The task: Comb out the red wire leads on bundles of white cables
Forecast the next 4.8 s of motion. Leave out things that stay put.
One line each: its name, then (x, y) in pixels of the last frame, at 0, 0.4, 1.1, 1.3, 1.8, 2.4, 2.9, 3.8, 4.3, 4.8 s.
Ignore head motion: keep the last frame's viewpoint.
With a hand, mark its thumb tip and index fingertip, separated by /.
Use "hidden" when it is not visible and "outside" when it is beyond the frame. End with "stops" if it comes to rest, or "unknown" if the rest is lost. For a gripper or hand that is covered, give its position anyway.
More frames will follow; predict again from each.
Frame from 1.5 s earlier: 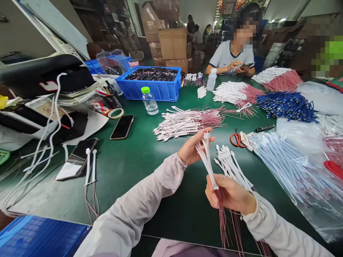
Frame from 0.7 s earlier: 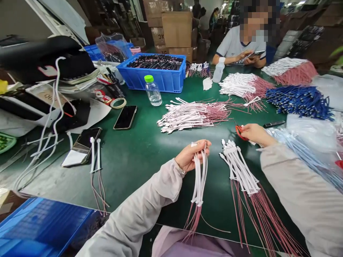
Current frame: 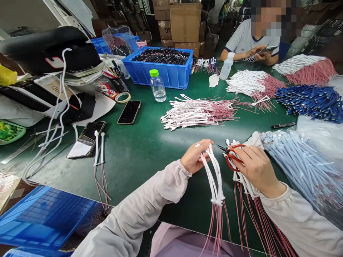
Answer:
bundle of white cables with red leads: (217, 193) (218, 196) (217, 197) (216, 197) (219, 191) (221, 181) (216, 175) (214, 184) (223, 204) (222, 180)
red-handled scissors: (230, 154) (229, 156) (229, 156) (229, 156) (253, 137) (250, 129) stops
left hand: (213, 141)/(213, 145) (215, 142)/(215, 146) (214, 141)/(215, 147) (214, 142)/(215, 147) (212, 138)/(212, 142) (223, 150)/(227, 146) (217, 145)/(219, 131) (217, 147)/(226, 146) (240, 171)/(237, 185) (220, 146)/(224, 146)
right hand: (232, 156)/(230, 151) (232, 157)/(230, 152) (232, 158)/(229, 152) (232, 158)/(229, 151) (250, 140)/(253, 133) (214, 170)/(221, 180) (214, 172)/(212, 184) (225, 162)/(224, 164) (228, 156)/(228, 163) (226, 162)/(226, 153)

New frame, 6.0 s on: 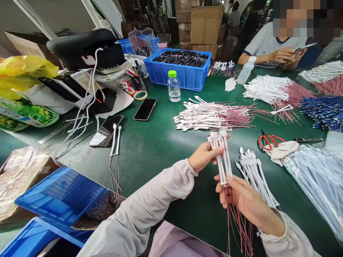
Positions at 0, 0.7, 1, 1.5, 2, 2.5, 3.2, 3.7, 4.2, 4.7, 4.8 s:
bundle of white cables with red leads: (225, 177) (221, 199) (225, 203) (231, 196) (236, 193) hidden hidden hidden hidden hidden hidden
bundle of white cables with red leads: hidden hidden hidden hidden hidden hidden hidden hidden (227, 106) (233, 164) (231, 163)
left hand: (227, 147)/(229, 136) (244, 172)/(236, 187) (242, 171)/(235, 179) (242, 167)/(238, 174) (237, 161)/(239, 164) (215, 136)/(218, 135) (216, 122)/(216, 121) (218, 123)/(217, 121) (231, 107)/(229, 109) (237, 160)/(228, 159) (234, 158)/(226, 156)
right hand: (226, 176)/(216, 177) (237, 165)/(236, 159) (236, 163)/(233, 166) (245, 157)/(240, 166) (242, 159)/(234, 168) unknown

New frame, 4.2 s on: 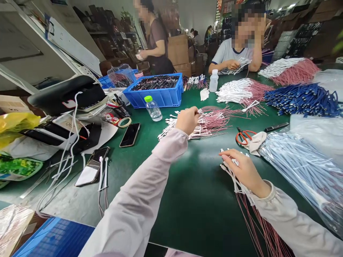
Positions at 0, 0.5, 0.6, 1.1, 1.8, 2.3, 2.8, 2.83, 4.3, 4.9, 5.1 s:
bundle of white cables with red leads: (197, 116) (211, 167) (210, 166) (211, 166) (212, 172) (208, 173) (207, 172) (207, 172) (204, 196) (224, 165) (206, 163)
left hand: (200, 117)/(200, 118) (211, 163)/(207, 163) (209, 162)/(206, 161) (208, 161)/(206, 159) (213, 167)/(212, 159) (207, 167)/(208, 164) (206, 164)/(209, 162) (206, 164)/(209, 162) (184, 141)/(192, 141) (214, 158)/(225, 159) (204, 154)/(211, 158)
right hand: (224, 157)/(219, 156) (214, 165)/(219, 174) (214, 165)/(220, 174) (215, 165)/(220, 174) (210, 174)/(214, 179) (209, 175)/(209, 176) (207, 173)/(209, 174) (207, 172)/(209, 174) (205, 190)/(211, 193) (217, 169)/(215, 167) (220, 164)/(214, 162)

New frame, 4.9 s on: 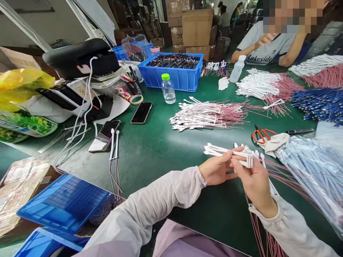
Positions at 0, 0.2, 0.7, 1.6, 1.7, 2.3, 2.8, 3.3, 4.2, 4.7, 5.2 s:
bundle of white cables with red leads: (242, 158) (224, 153) (219, 165) (219, 167) (227, 171) (217, 168) (216, 169) (211, 175) (209, 198) (202, 179) (199, 171)
black utility knife: (300, 131) (300, 131) (300, 131) (300, 131) (300, 131) (300, 131) (300, 131) (300, 131) (300, 131) (298, 131) (297, 118)
left hand: (232, 150)/(243, 153) (223, 143)/(228, 149) (217, 137)/(219, 132) (219, 146)/(223, 130) (221, 166)/(233, 140) (219, 141)/(221, 135) (216, 138)/(219, 131) (217, 138)/(222, 137) (235, 166)/(232, 167) (225, 152)/(225, 161) (219, 144)/(220, 150)
right hand: (234, 161)/(231, 159) (238, 157)/(231, 153) (223, 164)/(217, 173) (223, 167)/(218, 175) (225, 167)/(224, 180) (220, 167)/(216, 175) (219, 168)/(214, 177) (237, 171)/(228, 170) (214, 149)/(213, 151) (295, 116)/(295, 115) (285, 103)/(282, 103)

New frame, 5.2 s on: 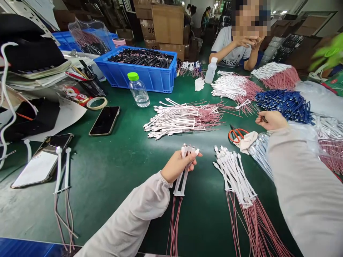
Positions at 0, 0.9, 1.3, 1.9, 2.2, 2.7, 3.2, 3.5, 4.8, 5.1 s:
bundle of white cables with red leads: (180, 187) (180, 187) (179, 189) (179, 189) (179, 189) (195, 187) (232, 187) hidden hidden hidden
black utility knife: (263, 119) (220, 177) (223, 184) (224, 185) (224, 185) (220, 169) (243, 181) hidden (225, 164) (227, 164)
pile of white cables with red leads: (243, 194) (243, 194) (243, 194) (243, 194) (243, 194) (243, 194) (243, 194) (244, 197) (266, 188) (266, 188)
left hand: (200, 152)/(201, 157) (203, 155)/(200, 163) (204, 158)/(198, 166) (203, 159)/(198, 166) (204, 158)/(198, 165) (198, 148)/(199, 152) (214, 135)/(221, 141) (190, 129)/(190, 122) (211, 165)/(205, 159) (209, 161)/(208, 160)
right hand: (253, 105)/(251, 105) (217, 163)/(207, 159) (214, 168)/(206, 158) (213, 171)/(206, 158) (214, 170)/(206, 158) (215, 168)/(207, 159) (229, 181)/(231, 185) (233, 173)/(239, 166) (212, 163)/(213, 166) (213, 163)/(214, 165)

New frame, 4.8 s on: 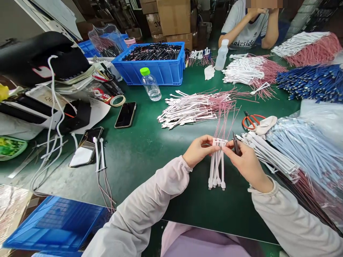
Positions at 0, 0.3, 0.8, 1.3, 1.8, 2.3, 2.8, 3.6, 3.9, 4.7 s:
black utility knife: (236, 146) (237, 146) (238, 150) (236, 150) (231, 165) (229, 161) (228, 159) (226, 168) (234, 158) hidden
bundle of white cables with red leads: (219, 153) (220, 151) (222, 151) (221, 154) (217, 153) (214, 155) (215, 156) (209, 169) (215, 160) (216, 162)
left hand: (222, 148)/(217, 144) (220, 144)/(219, 145) (217, 143)/(217, 143) (222, 148)/(219, 143) (216, 145)/(214, 143) (211, 146)/(215, 142) (213, 147)/(216, 144) (199, 126)/(203, 131) (177, 112)/(183, 113) (221, 142)/(223, 137)
right hand: (223, 147)/(225, 151) (224, 147)/(226, 150) (226, 147)/(229, 150) (222, 150)/(226, 153) (217, 158)/(217, 157) (215, 158)/(218, 157) (215, 154)/(219, 156) (210, 165)/(217, 171) (219, 157)/(223, 161) unknown

